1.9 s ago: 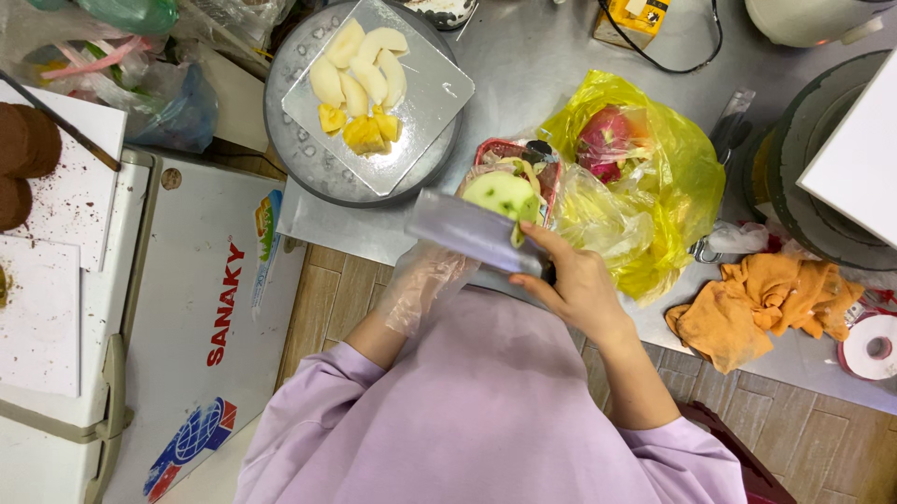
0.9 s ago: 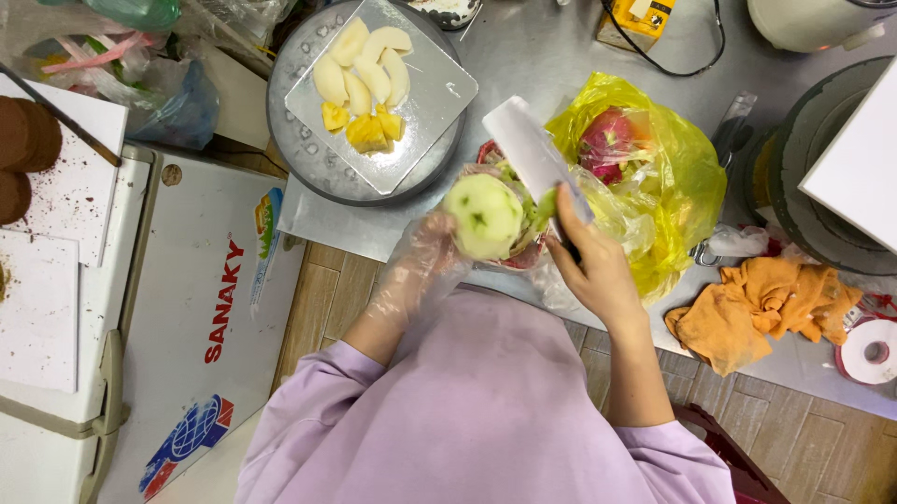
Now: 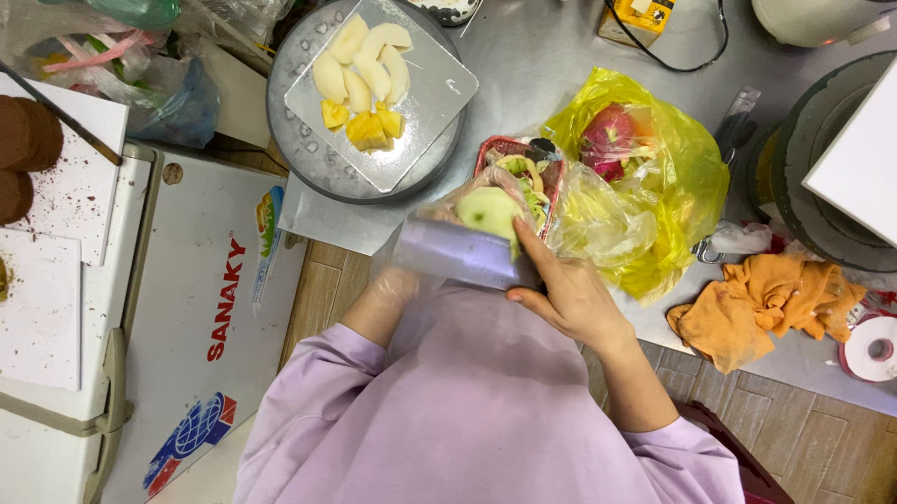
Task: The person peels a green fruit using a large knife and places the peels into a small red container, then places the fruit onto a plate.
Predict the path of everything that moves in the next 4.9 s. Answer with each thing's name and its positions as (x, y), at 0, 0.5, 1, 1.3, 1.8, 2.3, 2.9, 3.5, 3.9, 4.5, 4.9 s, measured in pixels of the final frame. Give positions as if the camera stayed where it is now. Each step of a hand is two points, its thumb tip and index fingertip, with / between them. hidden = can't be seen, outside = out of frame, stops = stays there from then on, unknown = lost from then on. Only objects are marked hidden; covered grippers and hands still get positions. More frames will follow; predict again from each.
large knife with black handle: (472, 256) (564, 150) (475, 204) (516, 155) (479, 214) (472, 210) (483, 189) (558, 172) (554, 173) (552, 177) (559, 167)
peeled green fruit: (489, 218) (470, 184) (492, 183) (485, 195) (479, 180) (499, 190) (497, 185) (494, 197) (500, 201) (507, 201) (468, 192)
left hand: (481, 240)/(505, 197) (437, 180)/(485, 154) (451, 185)/(478, 166) (458, 204)/(486, 158) (451, 189)/(449, 148) (478, 201)/(470, 148) (498, 217)/(476, 153) (491, 223)/(498, 160) (500, 215)/(502, 162) (516, 213)/(505, 167) (468, 199)/(458, 157)
right hand: (508, 297)/(523, 220) (557, 226)/(570, 168) (505, 256)/(536, 180) (533, 225)/(535, 177) (504, 263)/(544, 183) (497, 260)/(533, 200) (498, 264)/(537, 203) (562, 214)/(540, 230) (552, 213)/(538, 240) (534, 211)/(536, 234) (527, 215)/(547, 203)

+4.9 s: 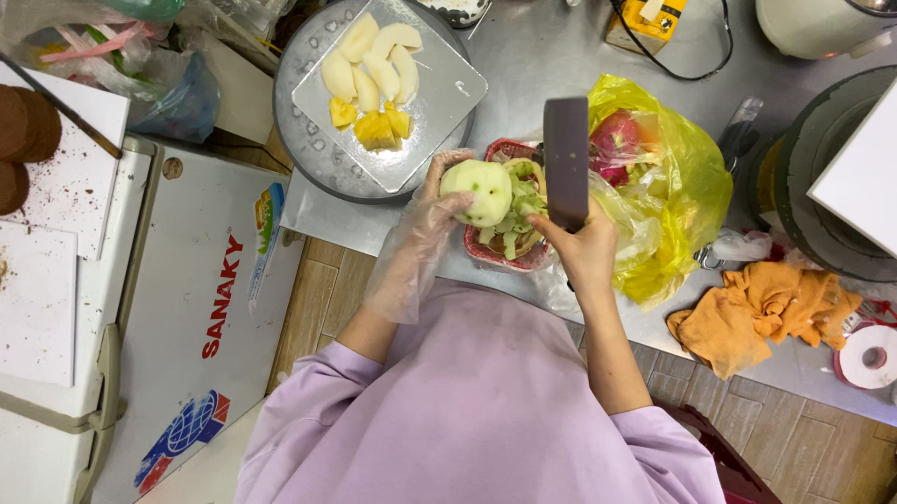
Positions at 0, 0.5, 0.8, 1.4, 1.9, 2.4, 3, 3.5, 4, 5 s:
large knife with black handle: (566, 171) (550, 176) (693, 187) (507, 272) (498, 271) (485, 265) (593, 198) (488, 236) (488, 212) (560, 179)
peeled green fruit: (475, 193) (488, 197) (482, 185) (525, 211) (503, 221) (507, 208) (494, 198) (488, 184) (505, 185) (499, 184)
left hand: (475, 201)/(466, 158) (492, 222)/(488, 158) (469, 204)/(491, 160) (473, 203)/(512, 182) (470, 199)/(523, 185) (466, 261)/(473, 243) (441, 180)/(505, 171) (453, 190)/(494, 165) (480, 205)/(503, 148) (474, 210)/(505, 141)
right hand: (533, 218)/(553, 207) (555, 233)/(554, 235) (655, 236)/(619, 208) (526, 300)/(557, 218) (527, 311)/(546, 232) (511, 302)/(546, 234) (595, 274)/(572, 224) (515, 284)/(579, 207) (503, 267)/(539, 205) (548, 230)/(534, 232)

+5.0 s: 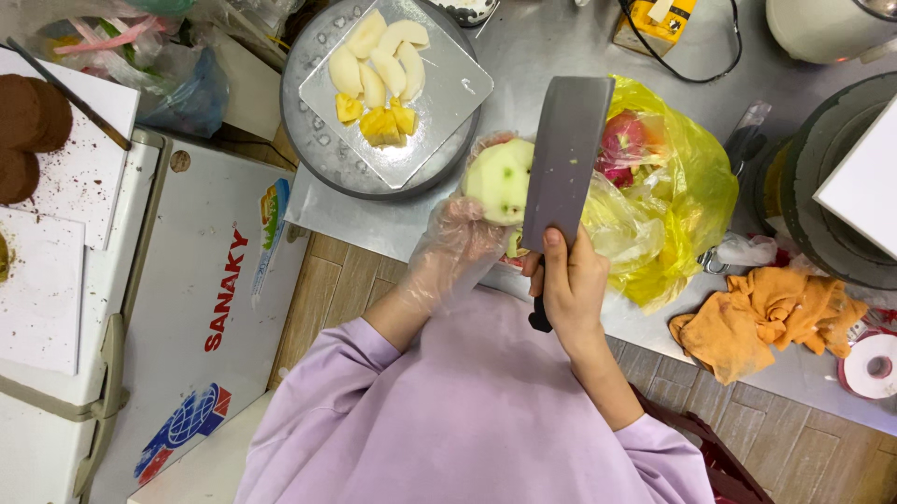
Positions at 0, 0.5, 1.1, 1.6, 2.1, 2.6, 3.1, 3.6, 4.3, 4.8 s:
large knife with black handle: (563, 176) (578, 164) (579, 168) (592, 172) (581, 175) (579, 171) (578, 164) (580, 151) (573, 167) (570, 170)
peeled green fruit: (503, 181) (502, 174) (509, 176) (516, 181) (512, 182) (518, 190) (472, 165) (500, 180) (483, 166) (472, 180)
left hand: (478, 206)/(509, 139) (490, 210)/(505, 140) (490, 202)/(511, 136) (498, 209)/(516, 143) (497, 214)/(515, 140) (515, 220)/(521, 153) (444, 190)/(463, 125) (476, 212)/(496, 137) (490, 193)/(472, 128) (443, 208)/(464, 139)
right hand: (551, 227)/(538, 229) (556, 213)/(542, 222) (560, 215)/(543, 228) (570, 220)/(551, 229) (560, 223)/(547, 233) (542, 214)/(542, 233) (530, 217)/(553, 206) (563, 201)/(543, 209) (534, 206)/(548, 206) (539, 204)/(552, 205)

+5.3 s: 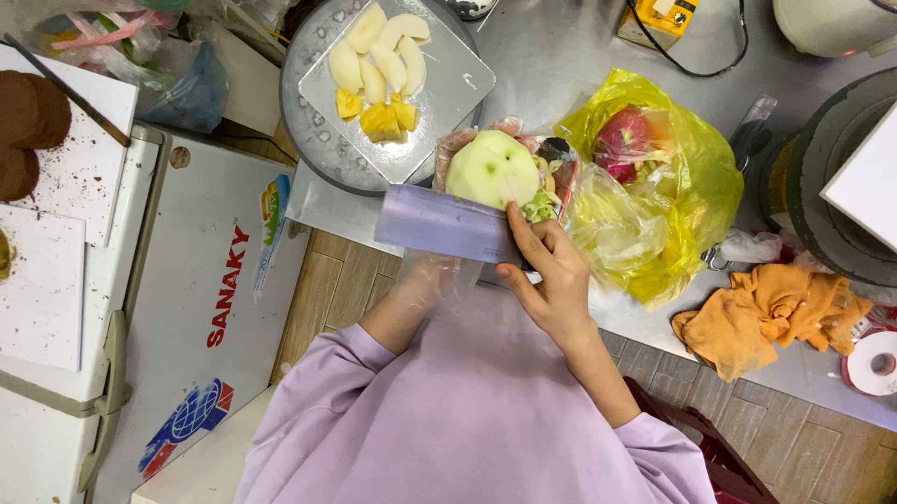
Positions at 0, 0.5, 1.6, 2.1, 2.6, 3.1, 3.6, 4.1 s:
large knife with black handle: (457, 228) (472, 200) (474, 217) (539, 169) (549, 186) (573, 140) (551, 162) (542, 173)
peeled green fruit: (492, 172) (503, 166) (503, 173) (490, 174) (472, 172) (502, 215) stops
left hand: (471, 184)/(475, 132) (461, 150)/(501, 121) (472, 196)/(481, 141) (467, 204)/(485, 143) (455, 213)/(462, 133) (497, 247)/(524, 169) (493, 240)/(518, 162) (497, 224)/(520, 164)
right hand: (492, 268)/(513, 207) (497, 253)/(526, 198) (495, 272)/(535, 197) (549, 243)/(514, 240) (544, 242)/(549, 202) (582, 200)/(585, 216) (560, 214)/(567, 228) (548, 217)/(550, 223)

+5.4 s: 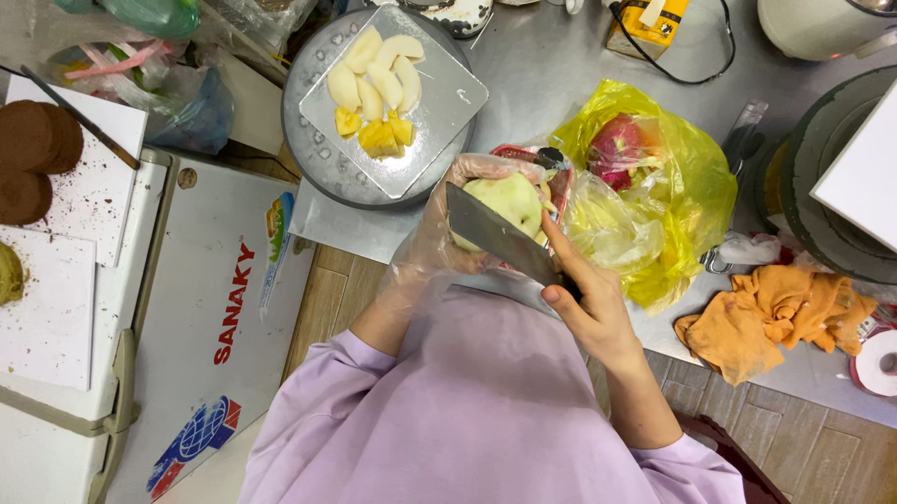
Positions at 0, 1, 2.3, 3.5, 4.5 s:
large knife with black handle: (506, 238) (552, 205) (533, 169) (455, 249) (544, 179)
peeled green fruit: (502, 210) (489, 209) (482, 217) (469, 204) (461, 204)
left hand: (517, 264)/(507, 170) (507, 255)/(503, 179) (480, 248)/(502, 181) (423, 197)/(467, 168) (459, 252)/(466, 162)
right hand: (539, 290)/(552, 218) (563, 265)/(550, 223) (549, 221)/(538, 231) (500, 298)/(511, 233) (562, 250)/(566, 199)

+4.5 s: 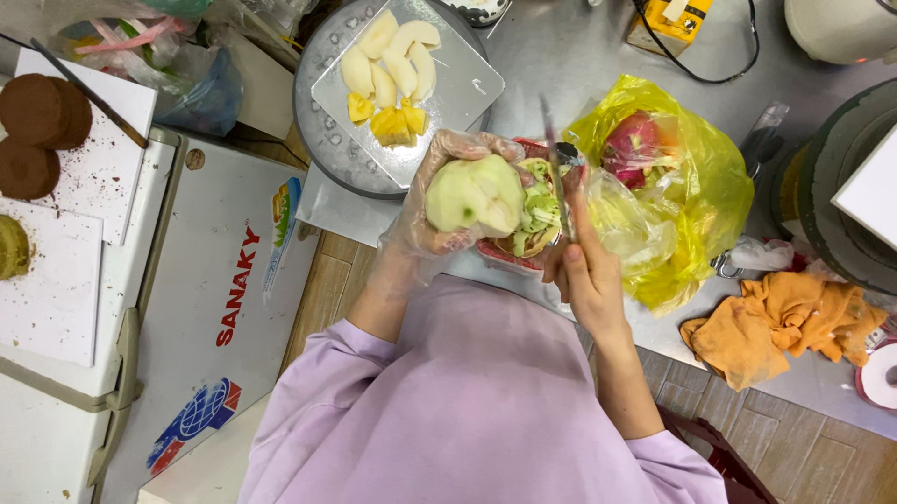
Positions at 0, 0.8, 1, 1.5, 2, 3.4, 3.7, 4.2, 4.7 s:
large knife with black handle: (556, 175) (563, 164) (568, 165) (573, 163) (552, 142) (496, 244) (491, 249) (507, 205) (557, 201)
peeled green fruit: (474, 196) (488, 206) (498, 207) (505, 188) (455, 174) (515, 191) (519, 199) (516, 185) (475, 175)
left hand: (470, 244)/(480, 153) (491, 244)/(504, 165) (499, 243)/(513, 167) (524, 225)/(518, 156) (419, 186)/(464, 128) (443, 249)/(455, 210) (468, 261)/(468, 236) (480, 218)/(484, 167) (441, 162)/(475, 133)
right hand: (572, 246)/(577, 195) (569, 222)/(552, 232) (571, 213)/(550, 223) (558, 204)/(571, 199) (556, 211)/(554, 176) (527, 285)/(546, 210) (521, 287)/(545, 225) (524, 259)/(548, 215) (567, 260)/(557, 211)

